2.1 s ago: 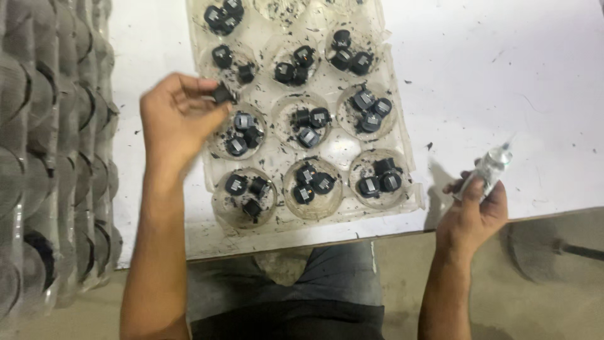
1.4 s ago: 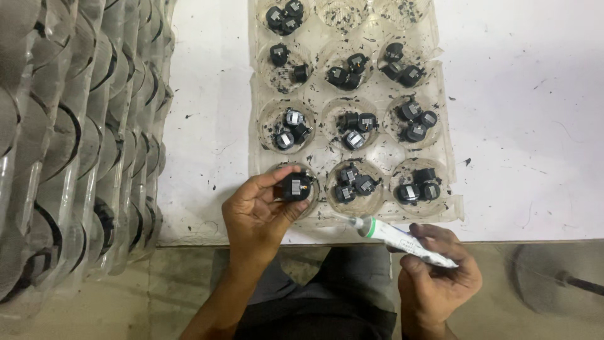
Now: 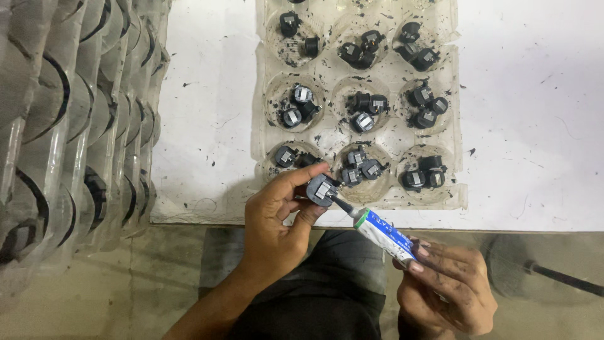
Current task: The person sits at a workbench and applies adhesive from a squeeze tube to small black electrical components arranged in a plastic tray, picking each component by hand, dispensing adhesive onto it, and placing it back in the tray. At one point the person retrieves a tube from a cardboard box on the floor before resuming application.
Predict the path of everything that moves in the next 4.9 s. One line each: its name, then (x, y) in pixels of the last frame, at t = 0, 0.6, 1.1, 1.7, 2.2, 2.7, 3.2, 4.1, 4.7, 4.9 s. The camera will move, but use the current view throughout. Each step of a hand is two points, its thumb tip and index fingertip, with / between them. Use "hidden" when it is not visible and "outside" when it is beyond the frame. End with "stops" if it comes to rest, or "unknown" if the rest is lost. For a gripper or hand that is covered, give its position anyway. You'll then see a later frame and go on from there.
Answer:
white and blue adhesive tube: (381, 233) (380, 232) (390, 233) (388, 231) (391, 227) (435, 225) (421, 220) (426, 218) (400, 237) (396, 237)
small black electrical component: (322, 190) (320, 187) (329, 197) (333, 203) (330, 192) (277, 46) (278, 48) (284, 51) (290, 54) (290, 54)
small black electrical component: (311, 46) (311, 46) (311, 46) (311, 46) (311, 46) (311, 46) (311, 46) (324, 72) (333, 184) (336, 187)
left hand: (326, 204)/(323, 166) (323, 202)/(320, 166) (331, 209)/(332, 178) (322, 214)/(334, 188) (322, 199)/(325, 174) (283, 55)/(262, 42) (287, 62)/(263, 58) (333, 93)/(323, 47) (340, 197)/(338, 164) (337, 199)/(340, 166)
right hand: (414, 251)/(421, 258) (416, 248)/(420, 258) (413, 244)/(428, 259) (412, 241)/(426, 258) (418, 240)/(434, 253) (446, 240)/(466, 253) (434, 234)/(453, 244) (437, 235)/(454, 237) (424, 247)/(442, 263) (418, 245)/(434, 263)

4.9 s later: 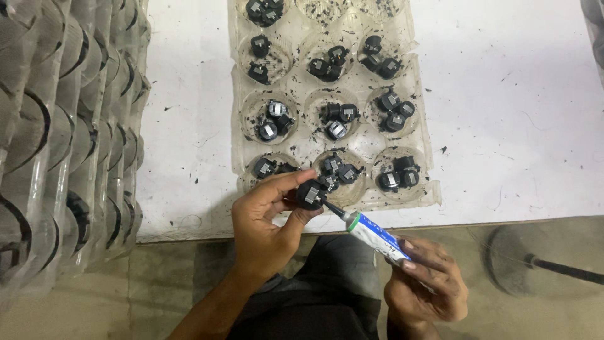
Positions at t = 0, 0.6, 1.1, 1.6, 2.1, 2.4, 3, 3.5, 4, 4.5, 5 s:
white and blue adhesive tube: (375, 237) (375, 240) (374, 243) (381, 244) (381, 243) (385, 237) (411, 232) (410, 228) (424, 233) (420, 227) (382, 255)
small black electrical component: (311, 194) (317, 197) (312, 197) (329, 214) (325, 213) (321, 204) (272, 56) (275, 59) (279, 62) (283, 65) (283, 65)
small black electrical component: (318, 67) (318, 67) (318, 67) (318, 67) (318, 67) (318, 67) (318, 67) (318, 67) (316, 103) (314, 146) (315, 211)
left hand: (313, 205)/(312, 173) (322, 214)/(320, 177) (322, 212)/(314, 176) (328, 228)/(334, 198) (320, 224)/(334, 200) (320, 217)/(327, 191) (274, 64)/(270, 44) (304, 66)/(307, 50) (319, 78)/(306, 53) (335, 163)/(332, 135) (321, 222)/(319, 193)
right hand: (396, 244)/(412, 259) (401, 255)/(409, 264) (405, 259)/(408, 267) (410, 260)/(422, 271) (406, 249)/(419, 268) (410, 249)/(428, 264) (425, 248)/(447, 259) (421, 243)/(442, 253) (440, 252)/(461, 260) (431, 248)/(449, 247) (399, 265)/(420, 283)

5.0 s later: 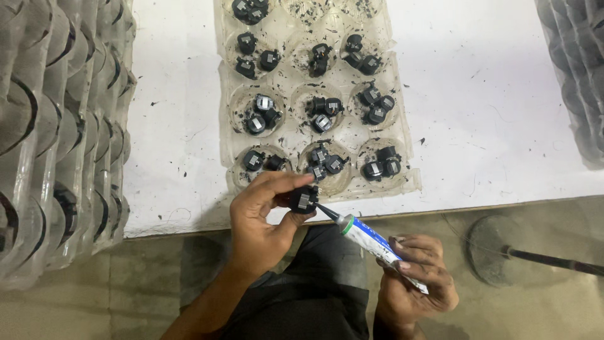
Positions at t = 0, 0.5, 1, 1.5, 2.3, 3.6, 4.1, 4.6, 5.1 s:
white and blue adhesive tube: (368, 240) (361, 239) (362, 243) (362, 244) (374, 242) (434, 257) (415, 249) (413, 246) (416, 254)
small black electrical component: (303, 199) (303, 197) (305, 198) (307, 198) (323, 211) (288, 55) (298, 60) stops
small black electrical component: (318, 67) (318, 67) (318, 67) (318, 67) (318, 67) (318, 67) (318, 67) (318, 67) (307, 94)
left hand: (309, 210)/(307, 181) (305, 209)/(304, 179) (311, 213)/(307, 181) (316, 214)/(310, 180) (321, 220)/(332, 201) (290, 65)/(273, 49) (196, 105)/(184, 96) (233, 91)/(225, 71) (312, 62)/(301, 58)
right hand: (384, 249)/(404, 264) (382, 249)/(392, 262) (388, 252)/(394, 267) (388, 262)/(397, 270) (394, 252)/(406, 265) (441, 275)/(464, 285) (422, 265)/(443, 273) (421, 261)/(444, 267) (426, 269)/(446, 276)

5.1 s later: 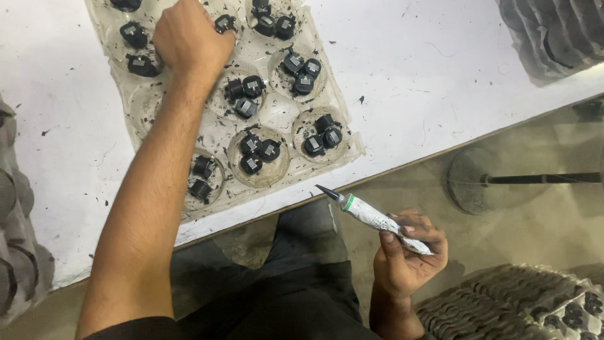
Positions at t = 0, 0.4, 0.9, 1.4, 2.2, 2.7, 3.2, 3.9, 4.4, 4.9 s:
white and blue adhesive tube: (374, 218) (374, 216) (363, 203) (328, 223) (313, 231) (318, 234) (317, 234) (317, 238) (354, 222) (365, 211)
small black electrical component: (219, 75) (211, 106) (200, 152) (208, 204) (239, 208) (243, 209) (244, 213) (247, 226) (204, 158) (208, 36)
left hand: (225, 36)/(210, 34) (236, 31)/(211, 18) (193, 160)/(190, 139) (236, 211)/(206, 174) (252, 216)/(241, 186) (260, 220)/(247, 187) (261, 224)/(249, 189) (247, 241)/(265, 208) (223, 173)/(210, 146) (210, 53)/(215, 24)
right hand: (386, 231)/(406, 233) (388, 232)/(407, 233) (374, 216)/(386, 202) (338, 233)/(363, 230) (334, 232)/(348, 247) (344, 235)/(353, 252) (336, 239)/(354, 254) (337, 239)/(353, 253) (365, 233)/(393, 240) (377, 223)/(401, 228)

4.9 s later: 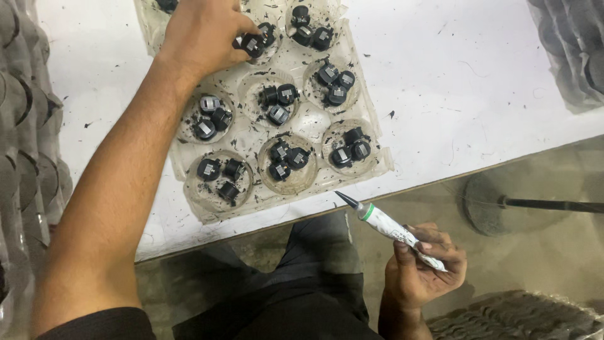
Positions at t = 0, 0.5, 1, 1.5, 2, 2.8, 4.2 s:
white and blue adhesive tube: (390, 227) (381, 225) (379, 225) (392, 216) (367, 204) (361, 257) (345, 255)
small black electrical component: (267, 33) (267, 33) (266, 39) (275, 9) (260, 159) (258, 234) (263, 231)
left hand: (247, 58)/(256, 31) (248, 65)/(261, 44) (270, 39)/(264, 21) (279, 28)/(257, 17) (273, 172)/(278, 134) (279, 231)/(264, 200) (287, 238)/(275, 201)
right hand: (401, 240)/(426, 247) (393, 238)/(416, 242) (389, 237)/(410, 244) (406, 226)/(419, 216) (379, 217)/(386, 198) (375, 259)/(399, 273) (362, 261)/(384, 278)

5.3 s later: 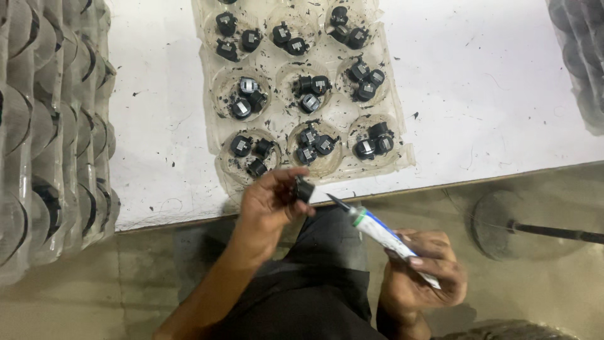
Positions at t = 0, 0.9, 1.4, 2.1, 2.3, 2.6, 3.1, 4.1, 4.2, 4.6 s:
white and blue adhesive tube: (382, 235) (402, 229) (384, 228) (395, 232) (382, 250) (372, 249) (365, 240) (368, 244) stops
small black electrical component: (301, 189) (299, 26) stops
small black electrical component: (248, 86) (239, 84) (235, 83) (276, 178) (304, 192) (302, 192) (302, 193) (304, 195) (304, 196) (315, 204)
left hand: (308, 202)/(307, 175) (301, 32)/(281, 10) (256, 87)/(228, 86) (302, 177)/(287, 163) (309, 206)/(307, 177) (302, 201)/(300, 173) (307, 207)/(303, 173) (311, 211)/(306, 177) (311, 213)/(305, 178) (318, 220)/(316, 189)
right hand: (392, 241)/(419, 256) (407, 241)/(430, 254) (388, 238)/(412, 250) (401, 248)/(425, 242) (389, 256)/(416, 267) (377, 260)/(403, 272) (386, 252)/(401, 262) (384, 249)/(402, 264) (382, 251)/(400, 265) (377, 250)/(403, 266)

